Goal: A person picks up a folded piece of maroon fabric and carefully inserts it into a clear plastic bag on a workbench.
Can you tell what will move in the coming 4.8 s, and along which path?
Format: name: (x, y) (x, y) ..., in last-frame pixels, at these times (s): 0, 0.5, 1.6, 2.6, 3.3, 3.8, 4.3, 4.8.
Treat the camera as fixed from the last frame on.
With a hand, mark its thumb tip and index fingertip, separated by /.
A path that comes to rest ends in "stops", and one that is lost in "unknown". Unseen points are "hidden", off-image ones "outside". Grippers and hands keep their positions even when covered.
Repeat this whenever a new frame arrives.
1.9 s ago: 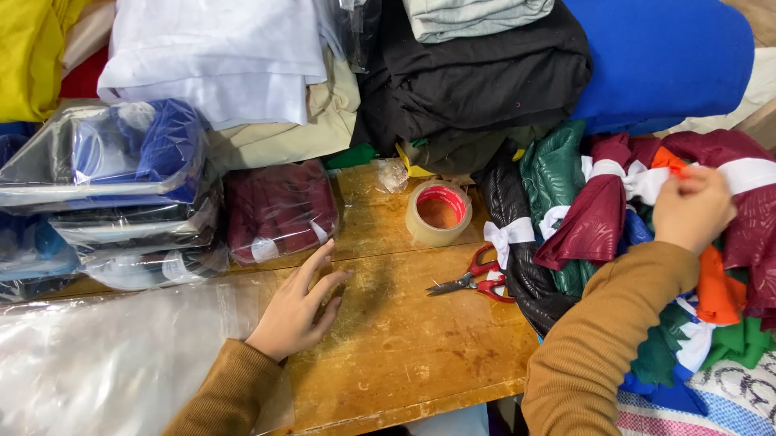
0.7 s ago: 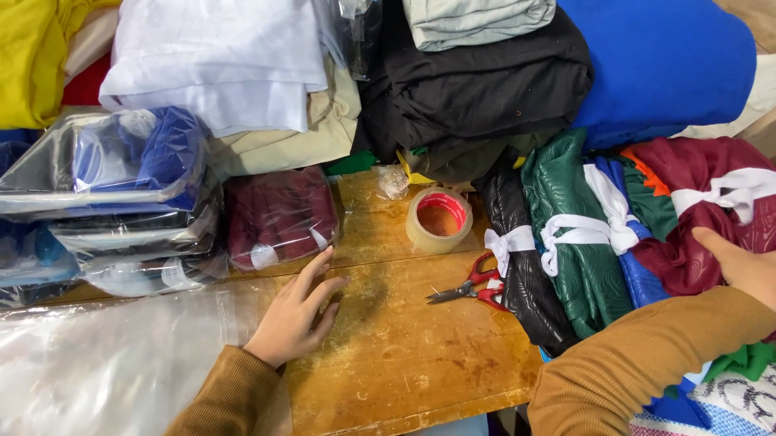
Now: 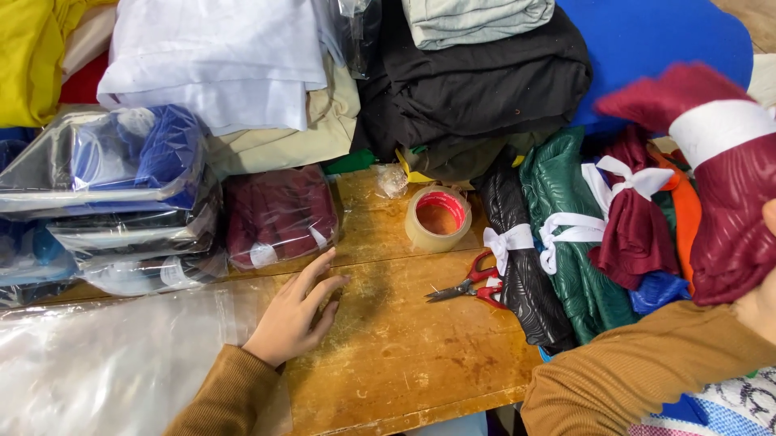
large maroon fabric bundle with wide white band: (725, 163) (444, 272) (372, 325) (380, 298) (381, 303) (377, 300) (383, 296) (552, 165)
clear plastic bag: (121, 363) (121, 363) (121, 363) (121, 363) (121, 363) (121, 363) (121, 363) outside
left hand: (335, 303)/(344, 282) (287, 312)/(313, 248) (280, 300)/(260, 294) (311, 338)/(315, 285) (321, 341)/(325, 285) (285, 354)/(238, 304) (268, 353)/(231, 320) (246, 337)/(221, 311)
right hand: (726, 212)/(732, 188) (564, 277)/(539, 222) (453, 286)/(442, 274) (418, 320)/(382, 275) (401, 329)/(368, 275) (360, 321)/(341, 278) (366, 312)/(355, 271) (553, 202)/(616, 181)

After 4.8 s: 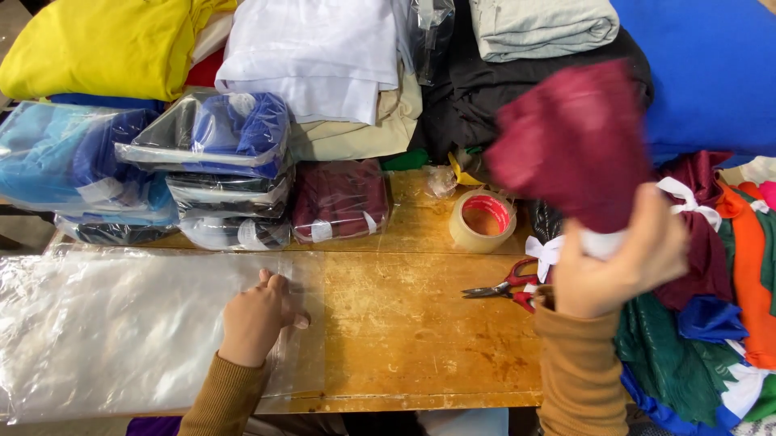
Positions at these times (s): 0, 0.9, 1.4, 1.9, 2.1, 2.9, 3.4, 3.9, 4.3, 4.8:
large maroon fabric bundle with wide white band: (588, 170) (664, 239) stops
clear plastic bag: (152, 329) (174, 327) (194, 323) (205, 320) (183, 321) (153, 321) (171, 318) (183, 323) (287, 288) (391, 294)
left hand: (289, 306)/(271, 279) (332, 301)/(318, 282) (370, 319)/(355, 284) (316, 308)/(289, 268) (289, 314)/(262, 271) (244, 313)/(229, 275) (236, 309)/(229, 280) (228, 313)/(217, 282) (216, 320)/(211, 283) (280, 304)/(286, 260)
right hand: (587, 206)/(648, 188) (384, 299)/(380, 299) (374, 305)/(371, 305) (391, 285)/(388, 287) (390, 294)/(381, 289) (339, 332)/(335, 332) (278, 356)/(252, 327) (294, 338)/(296, 331) (420, 224)/(412, 236) (484, 182)/(462, 201)

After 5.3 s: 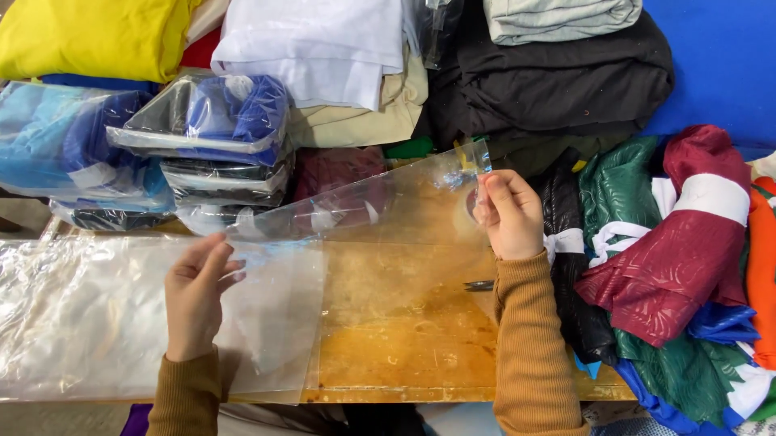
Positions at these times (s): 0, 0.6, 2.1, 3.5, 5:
clear plastic bag: (364, 260) (358, 256) (354, 257) (376, 300) (375, 302)
left hand: (229, 246)/(227, 237) (205, 240)/(216, 237) (214, 242)/(216, 249) (361, 269)/(362, 271) (331, 281)/(341, 284)
right hand: (491, 179)/(481, 180) (481, 180)/(472, 182) (501, 171)/(491, 171) (431, 193)/(435, 177) (466, 236)/(462, 226)

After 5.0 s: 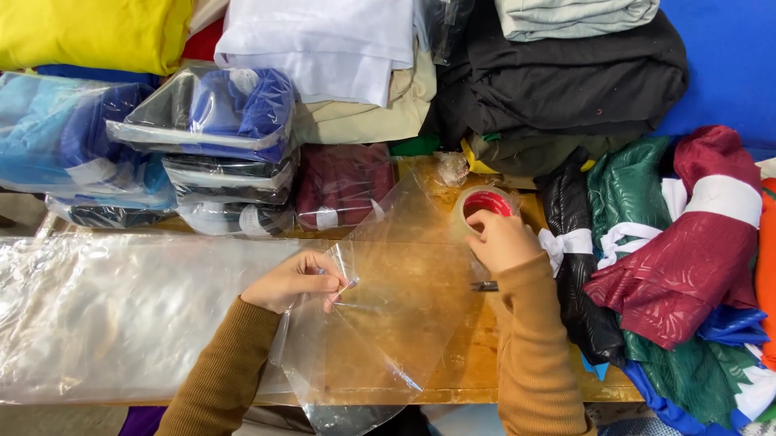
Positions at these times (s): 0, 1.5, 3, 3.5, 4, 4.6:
clear plastic bag: (382, 303) (356, 305) (349, 235) (349, 235) (365, 266) (365, 288)
roll of tape with red core: (485, 213) (485, 213) (492, 210) (506, 214) stops
left hand: (338, 282)/(347, 285) (299, 274)/(308, 275) (306, 229)/(309, 229) (308, 232)/(312, 231) (331, 244)/(331, 246) (343, 256)/(343, 261)
right hand: (472, 236)/(469, 225) (476, 220)/(471, 214) (496, 238)/(493, 229) (503, 234)/(506, 232) (372, 256)/(366, 248) (349, 249)/(346, 251)

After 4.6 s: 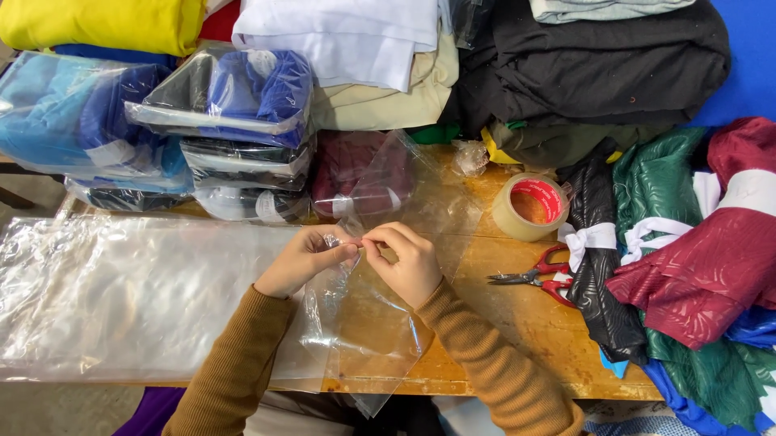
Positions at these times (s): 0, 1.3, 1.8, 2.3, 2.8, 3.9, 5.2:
clear plastic bag: (382, 279) (369, 299) (378, 305) (371, 305) (367, 308) (365, 301) (388, 251)
left hand: (361, 246)/(361, 251) (350, 268)/(346, 275) (347, 263)/(342, 268) (348, 262)/(343, 269) (346, 262)/(343, 265) (333, 268)/(332, 268) (320, 243)/(318, 243)
right hand: (367, 239)/(364, 241) (353, 256)/(354, 257) (371, 228)/(372, 234) (387, 216)/(387, 221) (393, 212)/(391, 218) (461, 161)/(462, 161) (474, 159)/(484, 120)

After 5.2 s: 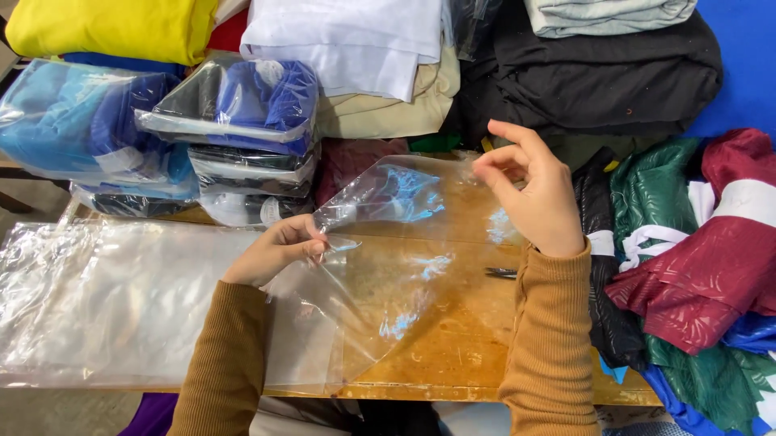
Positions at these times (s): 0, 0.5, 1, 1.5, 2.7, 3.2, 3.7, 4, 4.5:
large maroon fabric bundle with wide white band: (715, 240) (715, 240) (715, 240) (730, 219) (507, 261) (445, 189) (439, 173) (415, 210) (400, 239)
clear plastic bag: (394, 254) (401, 250) (400, 277) (389, 234) (422, 321) stops
left hand: (327, 247)/(324, 247) (327, 248)/(323, 249) (317, 267)/(309, 267) (309, 237)/(303, 239) (444, 290)/(475, 192) (391, 209)/(403, 142) (402, 233)/(391, 131) (346, 213)/(394, 183) (391, 180)/(423, 188)
right hand: (480, 165)/(490, 127) (496, 144)/(495, 132) (685, 170)/(734, 161) (711, 234)/outside (566, 295)/(526, 221) (459, 208)/(521, 131) (474, 189)/(504, 128) (465, 197)/(482, 142) (441, 217)/(424, 166)

